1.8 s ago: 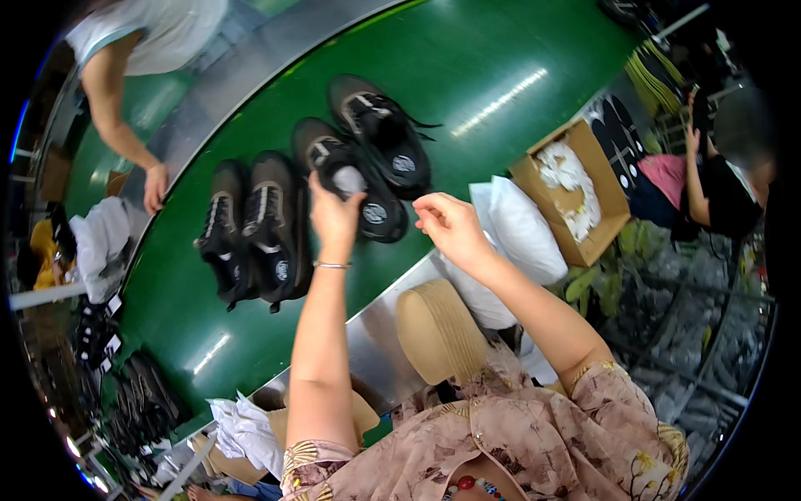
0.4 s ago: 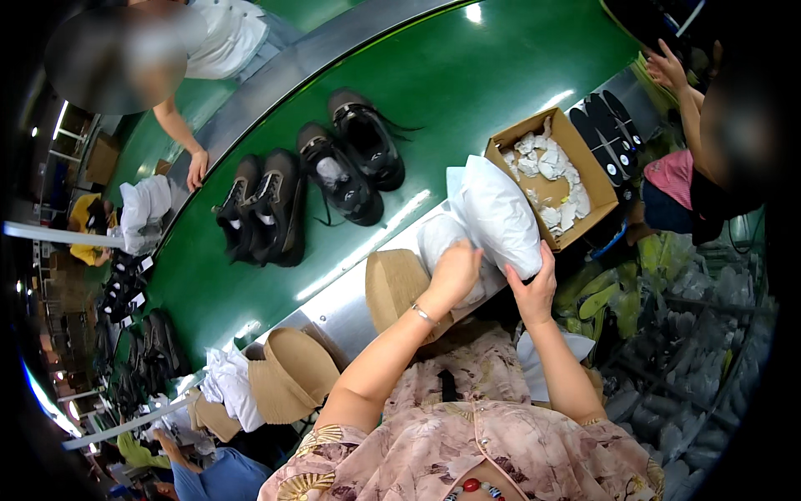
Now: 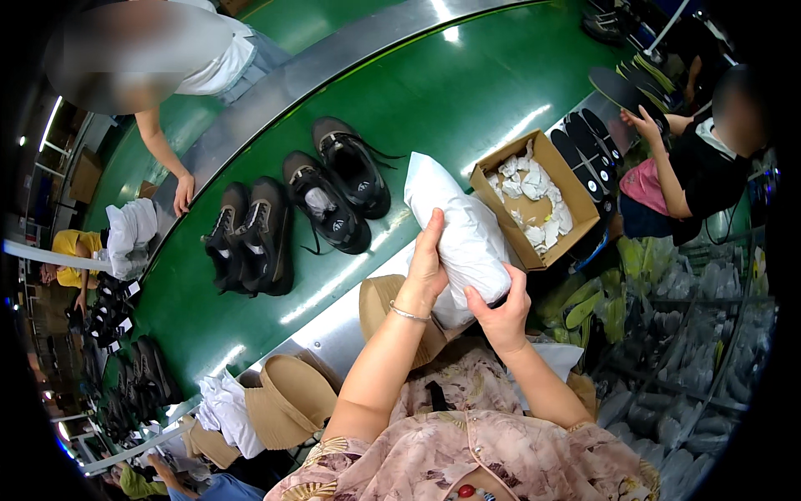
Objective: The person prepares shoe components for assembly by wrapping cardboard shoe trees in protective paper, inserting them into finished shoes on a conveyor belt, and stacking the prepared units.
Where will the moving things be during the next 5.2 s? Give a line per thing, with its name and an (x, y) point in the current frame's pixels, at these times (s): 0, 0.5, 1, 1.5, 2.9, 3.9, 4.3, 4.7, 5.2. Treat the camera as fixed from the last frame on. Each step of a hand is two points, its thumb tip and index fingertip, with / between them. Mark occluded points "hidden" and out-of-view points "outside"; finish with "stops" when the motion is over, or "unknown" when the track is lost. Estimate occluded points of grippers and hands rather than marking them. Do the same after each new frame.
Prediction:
shoe tree wrapped in white paper: (461, 232) (395, 222) (366, 182) (356, 169) (339, 171) (339, 171) (339, 171) hidden hidden
brown cardboard shoe tree: (379, 309) (379, 309) (379, 309) (379, 309) (379, 309) (379, 309) (376, 303) (377, 309) (359, 352)
left hand: (436, 210)/(459, 209) (373, 202)/(396, 207) (343, 160)/(341, 142) (351, 153)/(347, 150) (326, 157)/(309, 139) (385, 308)/(376, 296) (388, 290)/(392, 290) (382, 301)/(389, 309) (360, 362)/(363, 356)
right hand: (468, 290)/(505, 263) (409, 252)/(444, 221) (382, 198)/(405, 168) (367, 188)/(371, 159) (417, 177)/(420, 162) (422, 344)/(428, 328) (402, 316)/(401, 302) (391, 318)/(395, 297) (399, 307)/(400, 288)

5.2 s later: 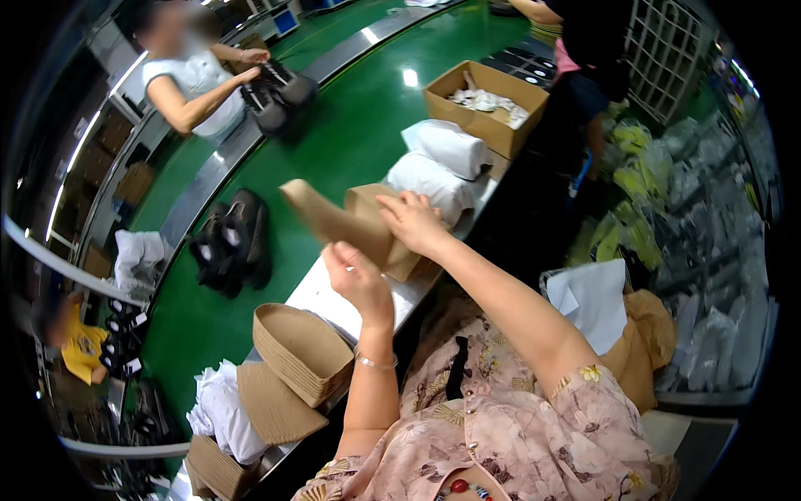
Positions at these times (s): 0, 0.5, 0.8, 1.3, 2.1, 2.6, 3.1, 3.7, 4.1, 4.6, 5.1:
brown cardboard shoe tree: (335, 223) (509, 283) (512, 307) (504, 312) (516, 290) (540, 253) (497, 256) (487, 241) (481, 231) (483, 234) (491, 235)
white wrapping paper sheet: (588, 304) (588, 304) (588, 304) (588, 304) (584, 295) (570, 291) (547, 300) (513, 290) (510, 276) (515, 282) (511, 283)
left hand: (341, 243)/(347, 246) (475, 285)/(487, 279) (490, 297)/(499, 293) (487, 298)/(494, 300) (504, 279)/(507, 287) (528, 279)/(535, 276) (494, 284)/(506, 273) (491, 286)/(499, 268) (489, 284)/(495, 270) stops
right hand: (383, 212)/(380, 199) (521, 335)/(525, 276) (590, 311)/(589, 305) (553, 296)/(567, 286) (582, 304)/(582, 302) (550, 310)/(550, 304) (550, 268)/(534, 278) (482, 259)/(503, 200) (499, 252)/(504, 216) (511, 241)/(531, 219) (487, 270)/(509, 208)

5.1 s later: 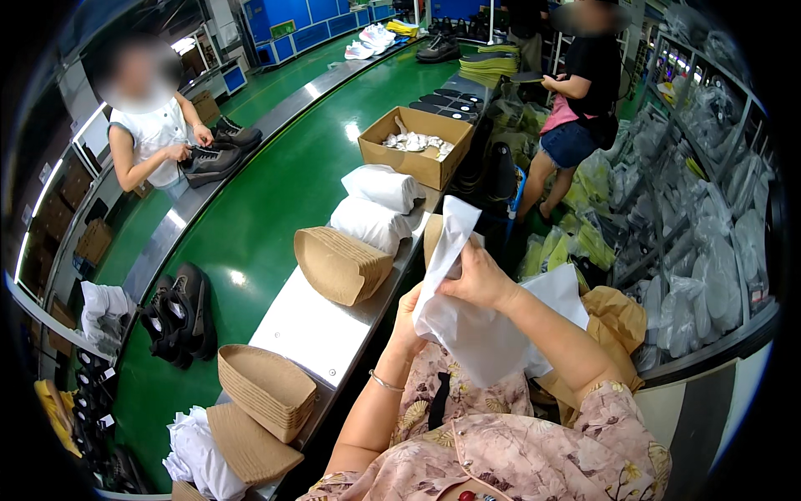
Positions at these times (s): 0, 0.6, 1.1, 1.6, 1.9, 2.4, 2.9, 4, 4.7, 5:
brown cardboard shoe tree: (436, 250) (460, 249) (465, 245) (438, 219) (401, 230) (405, 251) (414, 242) (394, 232) (376, 237) (388, 237)
white wrapping paper sheet: (463, 294) (475, 262) (481, 252) (438, 219) (405, 233) (410, 258) (420, 248) (396, 233) (378, 238) (392, 237)
left hand: (440, 294)/(444, 283) (419, 260)/(406, 247) (400, 219)/(405, 227) (419, 266)/(410, 239) (405, 250)/(398, 233) (364, 278)/(406, 234) (390, 254)/(419, 230) (354, 237)/(390, 206) (345, 246)/(388, 211) (350, 247)/(398, 209)
right hand: (437, 283)/(449, 226) (450, 268)/(460, 234) (451, 253)/(433, 214) (418, 240)/(441, 173) (417, 227)/(419, 186) (460, 232)/(440, 237) (449, 218)/(444, 215) (444, 254)/(453, 240) (429, 244)/(422, 235) (443, 255)/(427, 239)

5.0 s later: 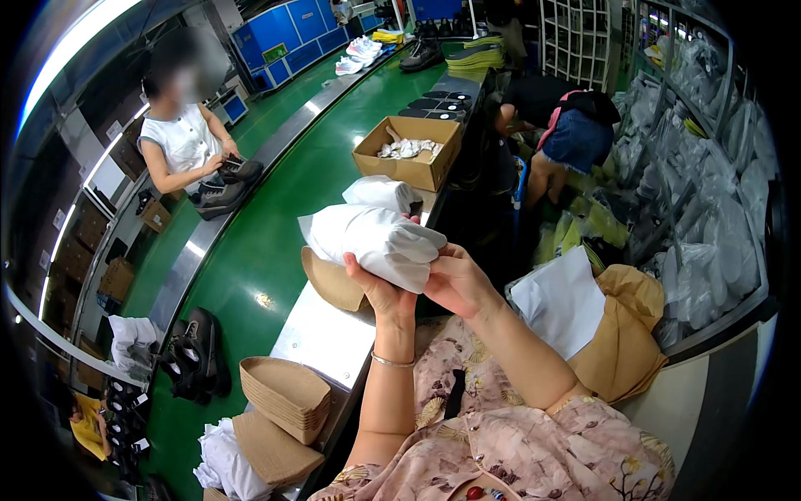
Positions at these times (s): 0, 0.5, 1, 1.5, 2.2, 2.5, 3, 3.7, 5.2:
brown cardboard shoe tree: (373, 244) (371, 248) (365, 250) (367, 253) (407, 253) (439, 220) (390, 215) (386, 174) (380, 194)
white wrapping paper sheet: (373, 244) (371, 248) (365, 250) (367, 253) (407, 253) (439, 220) (390, 215) (386, 174) (380, 194)
left hand: (338, 257)/(384, 216) (335, 264)/(386, 218) (331, 269)/(380, 226) (361, 277)/(399, 237) (410, 264)/(425, 250) (409, 246)/(372, 234) (331, 184)/(347, 185) (354, 162)/(344, 173) (276, 393)/(259, 381)
right hand: (425, 254)/(408, 242) (427, 277)/(406, 249) (415, 281)/(409, 262) (451, 258)/(421, 258) (441, 301)/(470, 246) (472, 261)/(497, 223) (421, 249)/(439, 202) (399, 192)/(413, 164) (280, 387)/(286, 394)

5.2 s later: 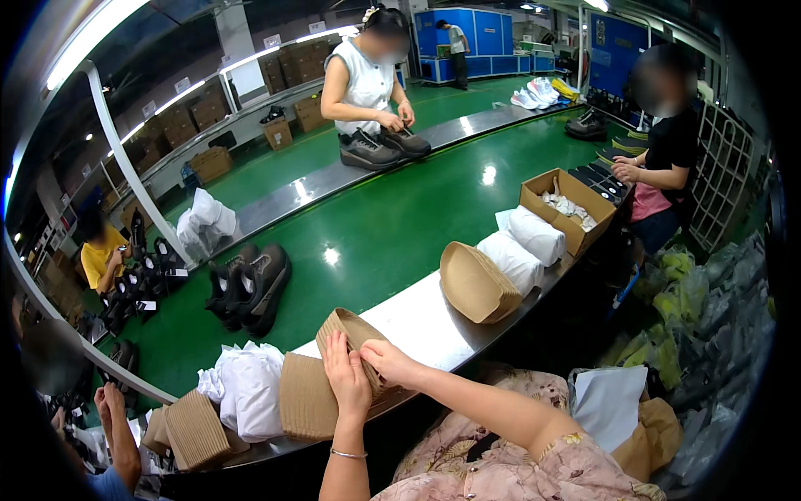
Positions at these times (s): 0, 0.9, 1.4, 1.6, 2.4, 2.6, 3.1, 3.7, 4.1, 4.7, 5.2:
brown cardboard shoe tree: (359, 344) (478, 301) (568, 354) (555, 366) (585, 214) (603, 265) (568, 325) (560, 353) (567, 355) (600, 314) (577, 309)
white wrapping paper sheet: (609, 403) (609, 403) (609, 403) (609, 403) (609, 403) (609, 403) (609, 403) (609, 403) (611, 398) (654, 357) (626, 313)
left hand: (357, 353)/(345, 333) (378, 356)/(363, 331) (554, 344)/(558, 353) (544, 354)/(547, 363) (570, 201)/(578, 205) (587, 253)/(591, 260) (556, 316)/(557, 321) (551, 335)/(552, 341) (558, 341)/(560, 348) (591, 323)/(594, 318) (566, 320)/(573, 316)
right hand: (360, 350)/(360, 359) (518, 302)/(507, 295) (609, 368)/(604, 365) (603, 401)/(605, 397) (588, 405)/(600, 400) (588, 406)/(602, 400) (584, 410)/(594, 404) (589, 395)/(604, 394) (613, 404)/(609, 403) (635, 370)/(634, 359) (608, 331)/(593, 328)

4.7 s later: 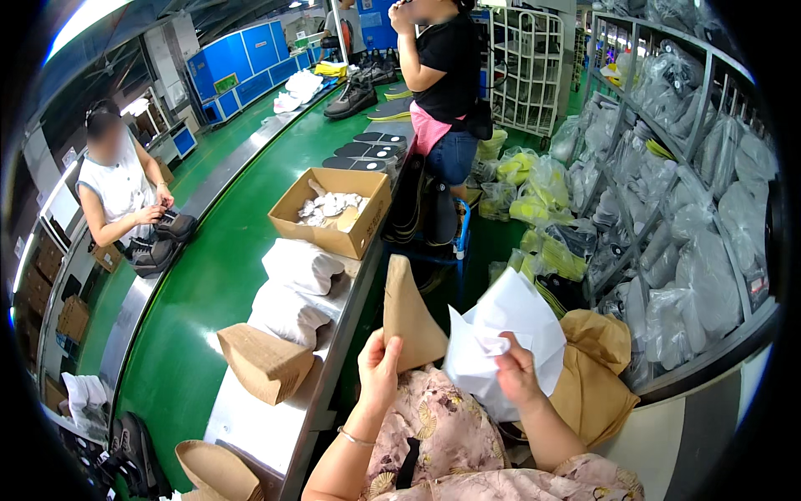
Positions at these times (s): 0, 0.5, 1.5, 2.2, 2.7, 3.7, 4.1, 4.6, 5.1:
brown cardboard shoe tree: (409, 318) (362, 344) (334, 315) (340, 309) (327, 301) (394, 355) (364, 309) (359, 345) (355, 390)
white wrapping paper sheet: (503, 344) (391, 359) (376, 367) (375, 367) (348, 360) (397, 374) (366, 331) (357, 365) (356, 407)
left hand: (398, 340)/(402, 329) (353, 364)/(361, 354) (353, 370)/(346, 350) (357, 366)/(352, 349) (352, 363)/(351, 349) (335, 349)/(343, 353) (358, 399)/(336, 353) (347, 364)/(341, 348) (319, 407)/(357, 375)
right hand: (494, 356)/(484, 343) (391, 375)/(383, 366) (349, 322)/(379, 249) (348, 321)/(359, 295) (329, 355)/(345, 263) (391, 376)/(388, 314) (341, 340)/(383, 274) (396, 335)/(382, 323) (402, 368)/(379, 371)

